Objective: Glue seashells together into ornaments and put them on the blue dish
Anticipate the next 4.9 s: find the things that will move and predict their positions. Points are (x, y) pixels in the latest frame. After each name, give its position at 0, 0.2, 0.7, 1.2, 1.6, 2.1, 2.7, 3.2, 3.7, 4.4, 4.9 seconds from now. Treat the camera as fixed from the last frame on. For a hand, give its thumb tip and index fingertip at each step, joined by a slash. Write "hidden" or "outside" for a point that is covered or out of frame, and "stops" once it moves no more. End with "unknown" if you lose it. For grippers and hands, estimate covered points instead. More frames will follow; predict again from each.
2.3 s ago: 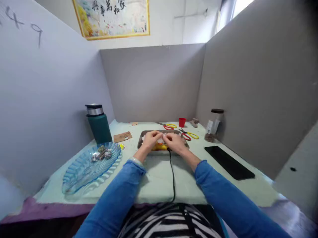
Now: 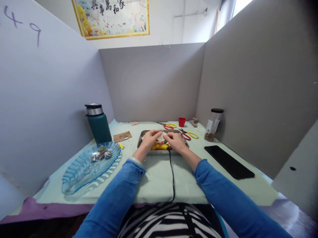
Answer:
right hand: (165, 135)/(167, 141) (165, 135)/(166, 141) (165, 135)/(166, 141) (165, 136)/(166, 142) (164, 135)/(167, 141) (164, 135)/(167, 140) (167, 132)/(169, 139) (169, 128)/(168, 136) (165, 133)/(166, 136) stops

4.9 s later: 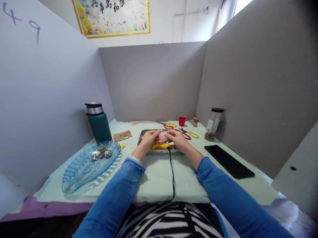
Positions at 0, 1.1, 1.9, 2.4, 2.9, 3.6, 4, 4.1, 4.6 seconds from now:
pale pink seashell ornament: (162, 136) (165, 133) (162, 135) (95, 144) (92, 152) stops
yellow hot glue gun: (159, 146) (159, 146) (159, 146) (159, 146) (159, 146) (159, 146) (163, 134) (170, 127) (172, 127)
left hand: (163, 131)/(162, 135) (164, 133)/(163, 134) (157, 131)/(157, 134) (92, 140)/(90, 143) (89, 143)/(84, 147) (151, 135)/(151, 136) (146, 137)/(148, 136) (146, 137)/(148, 137) (154, 145)/(153, 143)
right hand: (164, 134)/(165, 136) (166, 131)/(166, 133) (168, 129)/(168, 132) (166, 132)/(167, 134) (165, 134)/(166, 136) (161, 138)/(164, 141) (167, 133)/(166, 136) (172, 127)/(171, 131) (169, 133)/(171, 133)

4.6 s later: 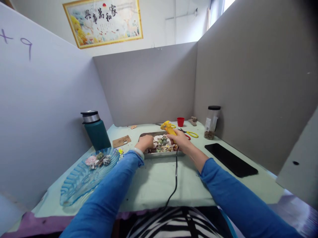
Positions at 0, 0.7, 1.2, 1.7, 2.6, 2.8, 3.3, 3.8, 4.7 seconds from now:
yellow hot glue gun: (169, 129) (174, 125) (172, 128) (172, 127) (171, 128) (171, 128) (172, 128) (171, 127) (177, 125)
left hand: (153, 148)/(152, 146) (149, 142)/(150, 141) (153, 147)/(154, 148) (161, 137)/(160, 139) (162, 139)/(163, 138) (163, 138)/(164, 138) (163, 137)/(163, 138) (162, 136)/(162, 136) (167, 144)/(170, 144)
right hand: (166, 135)/(169, 135) (171, 133)/(173, 132) (170, 135)/(171, 134) (169, 134)/(170, 133) (166, 135)/(169, 133) (166, 135)/(169, 132) (166, 135)/(169, 132) (166, 135)/(170, 133) (171, 132)/(174, 130)

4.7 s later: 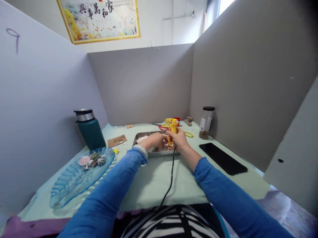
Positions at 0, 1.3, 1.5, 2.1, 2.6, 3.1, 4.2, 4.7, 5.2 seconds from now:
yellow hot glue gun: (173, 125) (165, 127) (167, 125) (165, 127) (164, 128) (163, 128) (164, 127) (159, 131) (159, 132)
white seashell: hidden (159, 140) (158, 139) (156, 140) (156, 140) (155, 140) (150, 136) (146, 134) (146, 134)
left hand: (163, 144)/(166, 144) (161, 140)/(164, 134) (160, 136)/(162, 133) (160, 137)/(158, 136) (160, 135)/(157, 137) (160, 136)/(157, 136) (154, 133)/(152, 133) (148, 132)/(146, 132) (149, 133)/(148, 132)
right hand: (166, 131)/(170, 129) (160, 133)/(163, 131) (162, 132)/(164, 130) (162, 135)/(163, 131) (159, 136)/(162, 131) (159, 136)/(162, 133) (160, 133)/(164, 135) (156, 136)/(162, 140) (156, 138)/(160, 141)

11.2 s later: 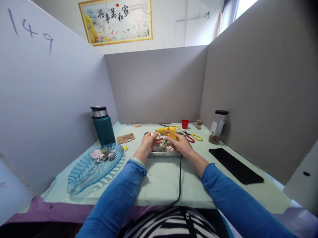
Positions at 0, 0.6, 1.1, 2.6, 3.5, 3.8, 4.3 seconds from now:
yellow hot glue gun: (168, 132) (168, 132) (168, 132) (172, 129) (173, 128) (173, 128) (171, 130)
right hand: (166, 136)/(170, 141) (165, 137)/(170, 142) (165, 137)/(170, 142) (169, 132)/(172, 138) (171, 130)/(174, 138) (171, 131)/(173, 137) (167, 135)/(171, 140)

